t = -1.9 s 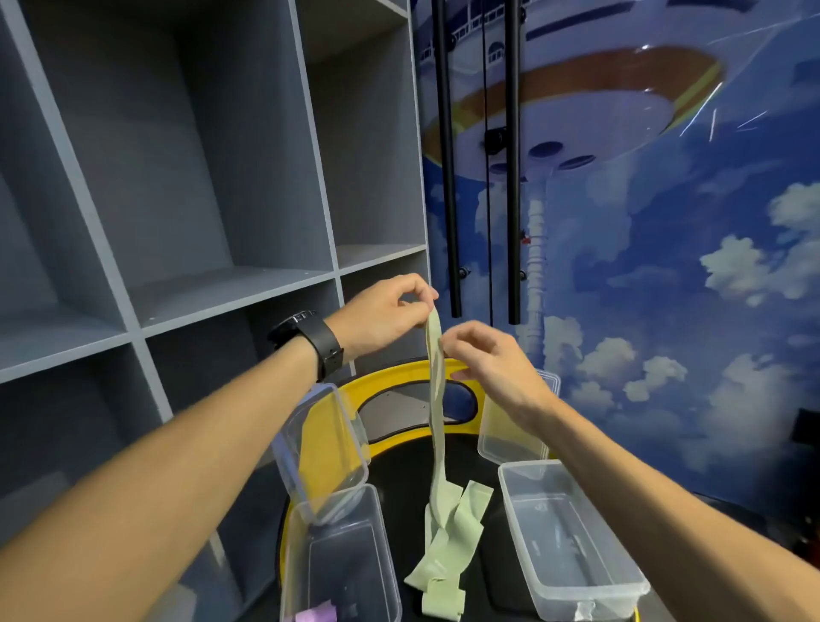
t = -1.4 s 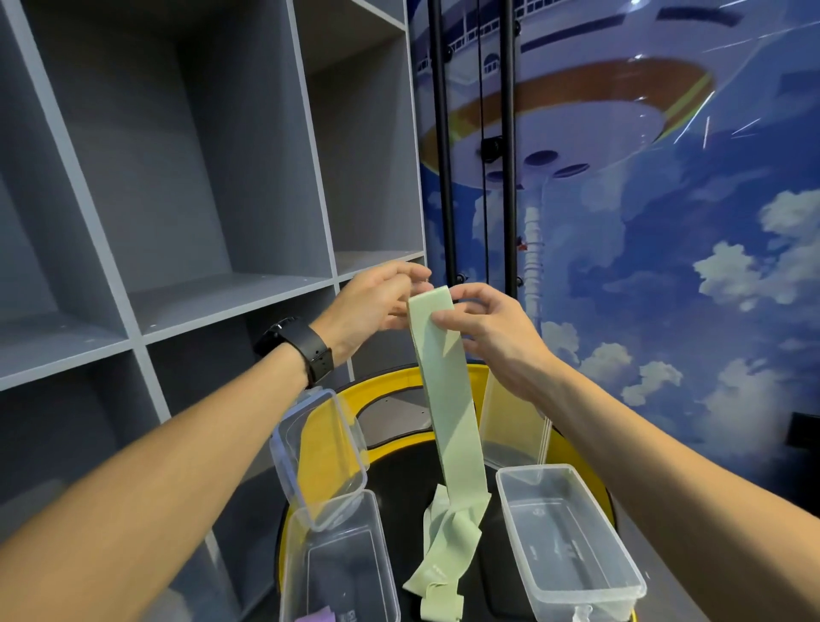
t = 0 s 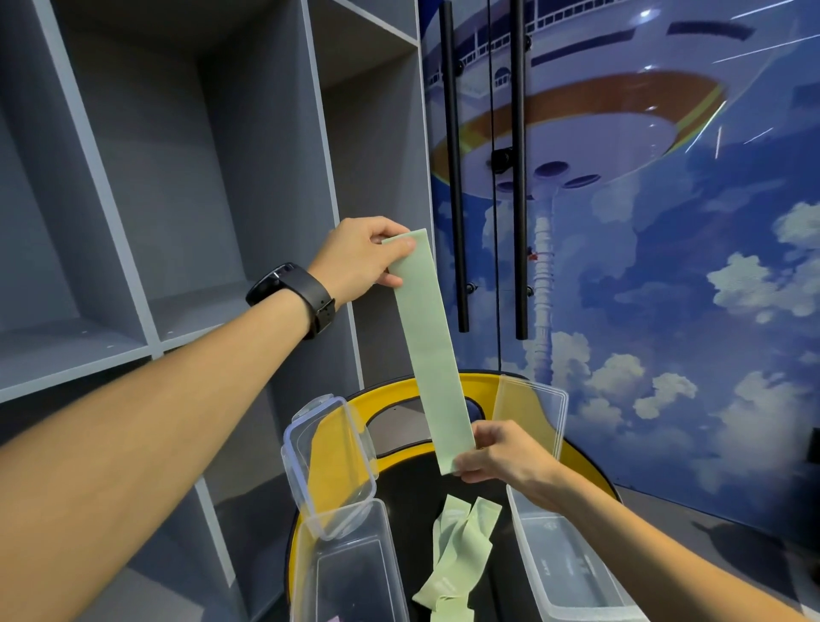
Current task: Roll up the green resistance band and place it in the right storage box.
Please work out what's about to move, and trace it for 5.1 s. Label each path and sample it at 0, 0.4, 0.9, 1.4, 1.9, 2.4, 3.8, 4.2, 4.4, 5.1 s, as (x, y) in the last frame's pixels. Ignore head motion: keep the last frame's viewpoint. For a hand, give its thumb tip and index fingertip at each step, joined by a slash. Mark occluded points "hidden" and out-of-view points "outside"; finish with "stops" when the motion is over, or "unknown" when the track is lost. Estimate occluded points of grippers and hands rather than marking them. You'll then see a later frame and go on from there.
green resistance band: (432, 353) (423, 386) (441, 432) (448, 492) (458, 559) (457, 554) (458, 560) (458, 557) stops
left hand: (410, 238)/(410, 237) (424, 283)/(431, 284) (437, 335)/(444, 328) (436, 415)/(447, 403) (446, 481)/(455, 465) (439, 482)/(444, 465) (447, 494)/(452, 477) (445, 489)/(451, 475) (448, 494)/(453, 475) (443, 494)/(445, 480)
right hand: (449, 467)/(447, 446) (451, 333)/(456, 309) (445, 333)/(440, 330) (457, 409)/(452, 404) (466, 475)/(461, 471) (460, 479)/(457, 475) (458, 495)/(457, 487) (459, 493)/(460, 485) (462, 491)/(463, 483) (465, 498)/(465, 479)

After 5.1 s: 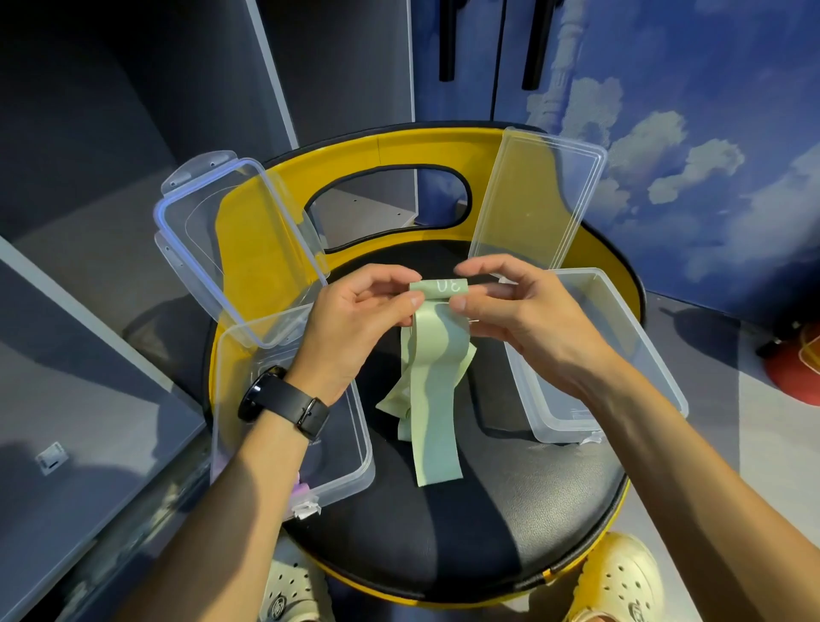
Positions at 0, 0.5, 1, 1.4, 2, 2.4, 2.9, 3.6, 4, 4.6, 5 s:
green resistance band: (437, 372) (453, 363) (443, 354) (446, 354) (447, 327) (438, 330) (445, 337) (439, 344) (441, 341) (433, 344) (438, 339)
left hand: (417, 296)/(421, 275) (429, 302)/(430, 265) (419, 304)/(422, 278) (427, 303)/(429, 271) (426, 298)/(428, 273) (423, 307)/(421, 274) (420, 294)/(425, 270) (425, 328)/(432, 299) (432, 308)/(437, 293) (426, 330)/(429, 297) (418, 306)/(430, 288)
right hand: (454, 300)/(452, 273) (468, 297)/(466, 277) (462, 307)/(462, 275) (466, 292)/(455, 283) (463, 302)/(461, 277) (460, 293)/(458, 280) (459, 308)/(462, 289) (453, 306)/(447, 305) (451, 328)/(450, 301) (449, 316)/(443, 305) (453, 326)/(450, 307)

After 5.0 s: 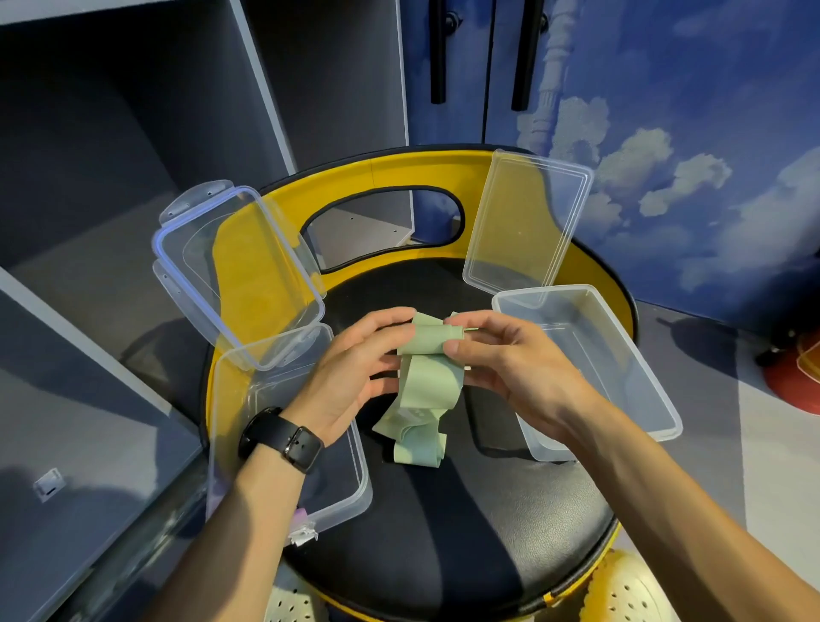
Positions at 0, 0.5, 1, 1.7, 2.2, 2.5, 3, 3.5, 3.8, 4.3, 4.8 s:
green resistance band: (430, 362) (425, 351) (431, 344) (432, 352) (442, 355) (531, 350) (554, 402) (553, 424) (554, 425) (564, 424) (564, 424)
left hand: (410, 330)/(422, 311) (413, 345)/(417, 319) (417, 341)/(420, 319) (424, 372)/(425, 337) (434, 379)/(435, 340) (448, 364)/(447, 329) (450, 363)/(453, 333) (443, 359)/(446, 328) (442, 357)/(445, 327) (441, 354)/(446, 327) (408, 312)/(421, 312)
right hand: (445, 348)/(441, 329) (442, 345)/(438, 328) (445, 347)/(443, 321) (432, 358)/(421, 336) (444, 370)/(430, 343) (529, 362)/(516, 335) (558, 412)/(545, 389) (560, 427)/(548, 415) (560, 434)/(543, 420) (556, 418)/(546, 413) (482, 340)/(479, 342)

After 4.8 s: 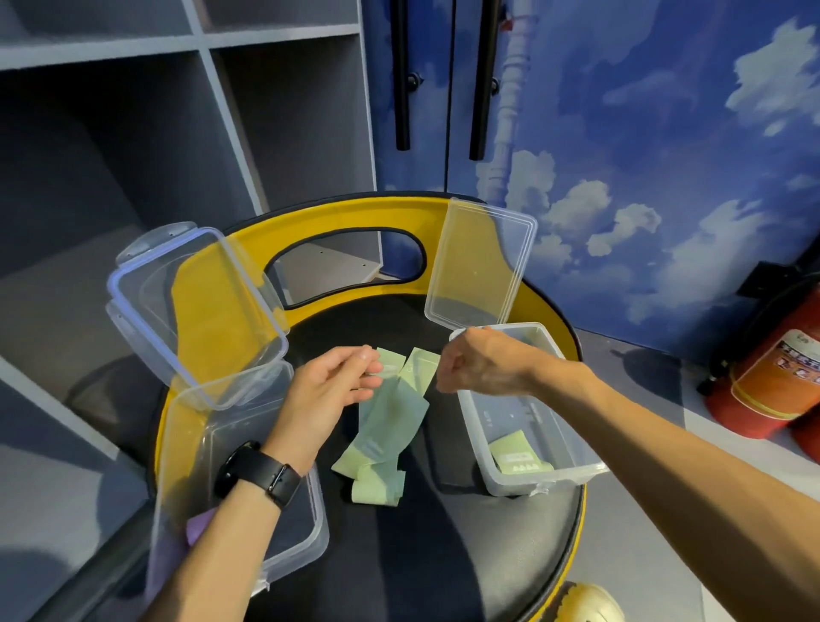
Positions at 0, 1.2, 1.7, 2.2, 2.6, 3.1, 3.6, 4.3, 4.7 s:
green resistance band: (378, 423) (384, 428) (368, 410) (364, 373) (354, 317) (327, 245) (314, 187) (352, 187) (330, 200)
left hand: (366, 352)/(379, 352) (328, 337)/(338, 335) (355, 360)/(345, 334) (366, 304)/(371, 298) (352, 238)/(359, 245) (310, 55)/(327, 47) outside outside outside
right hand: (438, 378)/(435, 380) (394, 358)/(388, 355) (371, 336)/(370, 336) (355, 275)/(355, 281) (349, 204)/(348, 203) (320, 49)/(335, 60) outside outside outside

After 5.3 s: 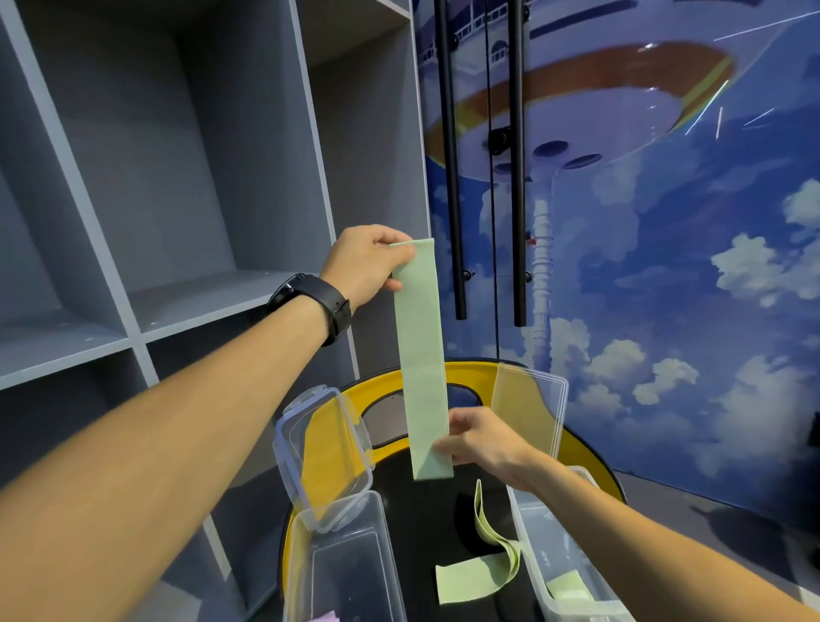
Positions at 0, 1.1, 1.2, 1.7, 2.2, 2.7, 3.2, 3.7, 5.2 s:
green resistance band: (422, 359) (412, 383) (415, 391) (431, 403) (409, 390) (412, 357) (422, 382) (436, 400) (438, 520)
left hand: (410, 244)/(415, 244) (368, 479)/(374, 481) (378, 491)/(388, 482) (416, 300)/(427, 297) (401, 271)/(409, 274) (381, 236)/(388, 235) (404, 274)/(415, 274) (408, 302)/(414, 286) (423, 462)/(427, 450)
right hand: (433, 446)/(426, 432) (442, 289)/(438, 287) (428, 295)/(425, 294) (421, 317)/(425, 310) (416, 346)/(414, 340) (419, 434)/(414, 422) (426, 307)/(419, 300) (429, 294)/(423, 294) (443, 458)/(439, 454)

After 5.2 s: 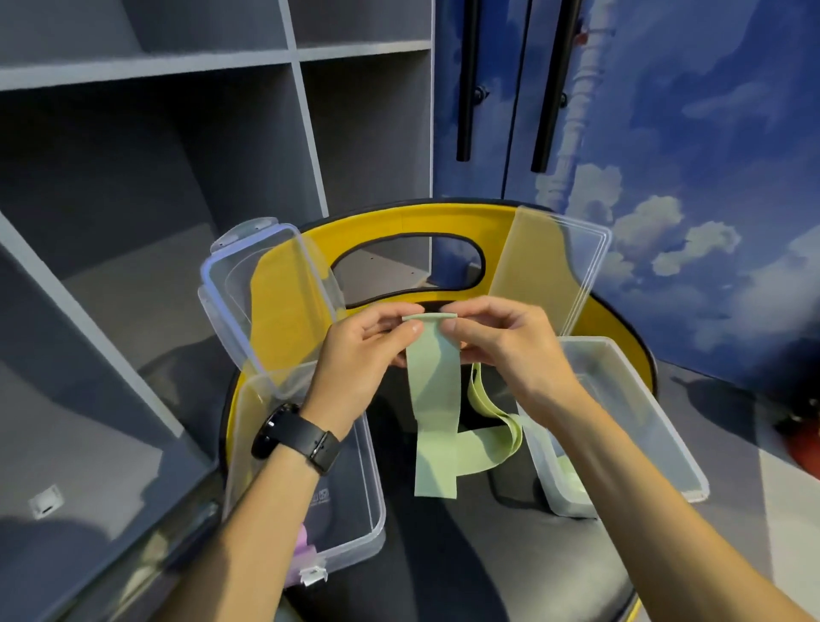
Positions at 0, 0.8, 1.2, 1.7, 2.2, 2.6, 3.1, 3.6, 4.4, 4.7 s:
green resistance band: (434, 400) (432, 402) (443, 399) (440, 402) (443, 400) (444, 400) (446, 395) (431, 382) (435, 370) (453, 373)
left hand: (417, 323)/(424, 306) (420, 329)/(429, 321) (428, 337)/(437, 306) (427, 338)/(437, 317) (428, 340)/(442, 321) (429, 339)/(433, 313) (424, 347)/(431, 316) (424, 338)/(423, 313) (421, 341)/(417, 299) (425, 332)/(417, 293)
right hand: (447, 319)/(441, 313) (444, 330)/(440, 328) (454, 327)/(450, 323) (447, 342)/(450, 329) (452, 337)/(449, 324) (452, 346)/(453, 326) (459, 335)/(454, 318) (454, 344)/(456, 311) (456, 332)/(447, 312) (458, 333)/(455, 308)

